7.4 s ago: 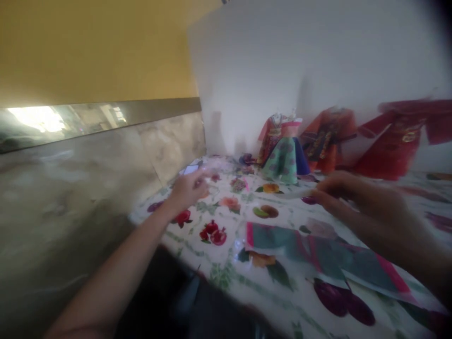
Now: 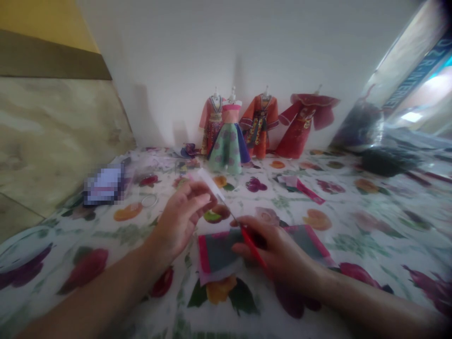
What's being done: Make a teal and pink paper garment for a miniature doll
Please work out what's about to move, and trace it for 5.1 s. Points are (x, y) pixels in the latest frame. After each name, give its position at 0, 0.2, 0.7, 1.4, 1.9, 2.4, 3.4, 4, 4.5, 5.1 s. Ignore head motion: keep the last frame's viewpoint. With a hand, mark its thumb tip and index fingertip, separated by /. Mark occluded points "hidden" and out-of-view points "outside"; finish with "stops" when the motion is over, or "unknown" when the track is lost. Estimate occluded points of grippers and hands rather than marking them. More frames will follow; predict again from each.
left hand: (210, 195)/(209, 189) (211, 195)/(211, 190) (209, 194)/(209, 189) (215, 200)/(207, 189) (215, 201)/(207, 192) (215, 202)/(207, 192) (216, 200)/(207, 191) (217, 202)/(208, 192) (219, 203)/(210, 192) (221, 204)/(211, 194)
right hand: (234, 243)/(233, 232) (234, 243)/(234, 233) (234, 243)/(232, 229) (232, 252)/(234, 243) (230, 254)/(239, 252) stops

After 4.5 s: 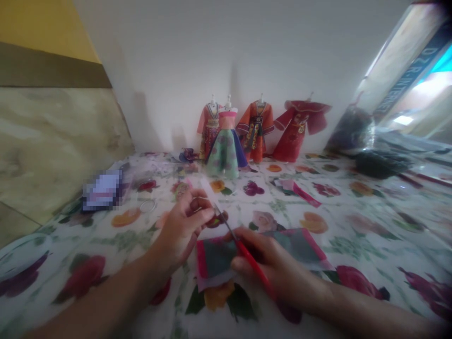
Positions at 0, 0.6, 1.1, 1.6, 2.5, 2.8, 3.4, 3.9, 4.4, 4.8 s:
thin white strip: (208, 191) (209, 194) (209, 194) (210, 195) (214, 198) (214, 197) (215, 198) (217, 198) (215, 202) (216, 204)
left hand: (215, 208)/(207, 197) (218, 209)/(208, 199) (218, 209)/(208, 199) (218, 211)/(209, 199) (224, 218)/(215, 205) (224, 218)/(215, 205) (225, 219)/(215, 203) (224, 219)/(218, 202) (223, 217)/(216, 207) (223, 217)/(215, 206)

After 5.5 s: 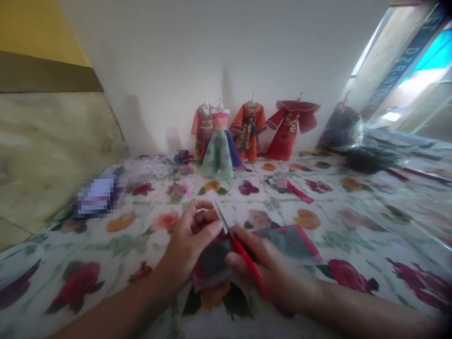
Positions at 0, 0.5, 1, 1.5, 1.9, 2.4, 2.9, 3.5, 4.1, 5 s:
thin white strip: (218, 213) (217, 220) (217, 218) (217, 218) (216, 219) (217, 219) (217, 220) (218, 222) stops
left hand: (220, 219)/(214, 210) (214, 212)/(211, 219) (213, 212)/(211, 220) (212, 211)/(211, 219) (209, 206)/(209, 214) (212, 210)/(210, 217) (213, 211)/(210, 216) (213, 213)/(210, 219) (214, 213)/(210, 219) (218, 217)/(215, 222)
right hand: (224, 254)/(228, 255) (221, 261)/(230, 261) (223, 260)/(230, 262) (222, 260)/(230, 260) (220, 259)/(232, 263) (221, 263)/(231, 262) (221, 262)/(231, 260) (221, 265)/(231, 261) (220, 262)/(231, 263) (221, 257)/(229, 260)

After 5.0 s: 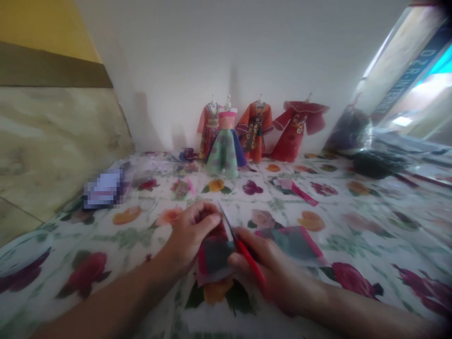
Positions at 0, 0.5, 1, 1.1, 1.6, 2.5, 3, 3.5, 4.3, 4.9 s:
right hand: (226, 253)/(233, 257) (225, 254)/(232, 255) (225, 256)/(228, 251) (225, 256)/(229, 252) (225, 261)/(233, 258) (226, 262)/(239, 265) (226, 262)/(235, 261) (227, 258)/(234, 259) (226, 260)/(235, 259) (226, 257)/(232, 252)

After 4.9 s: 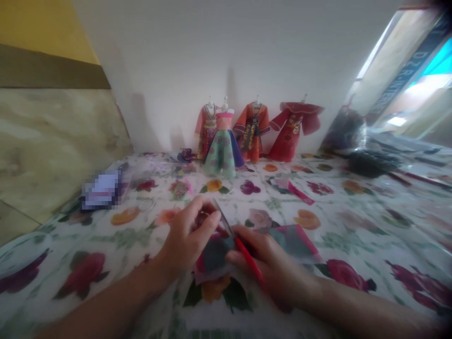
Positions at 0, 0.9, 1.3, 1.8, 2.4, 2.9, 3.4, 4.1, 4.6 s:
red-handled scissors: (239, 245) (238, 248) (238, 246) (238, 247) (238, 248) (238, 247) (243, 248) (252, 240) (251, 247)
thin white strip: (221, 219) (222, 227) (224, 227) (224, 228) (225, 227) (224, 227) (218, 236) (206, 231) hidden
left hand: (221, 210)/(220, 216) (217, 211)/(215, 221) (222, 217)/(221, 227) (223, 220)/(219, 228) (224, 219)/(219, 227) (221, 217)/(217, 224) (215, 218)/(211, 224) (207, 209)/(199, 216) (222, 224)/(221, 195)
right hand: (223, 255)/(229, 251) (220, 264)/(229, 254) (222, 258)/(232, 257) (223, 255)/(232, 258) (223, 256)/(235, 259) (222, 256)/(232, 254) (225, 260)/(238, 259) (252, 236)/(232, 256) (257, 231)/(257, 287)

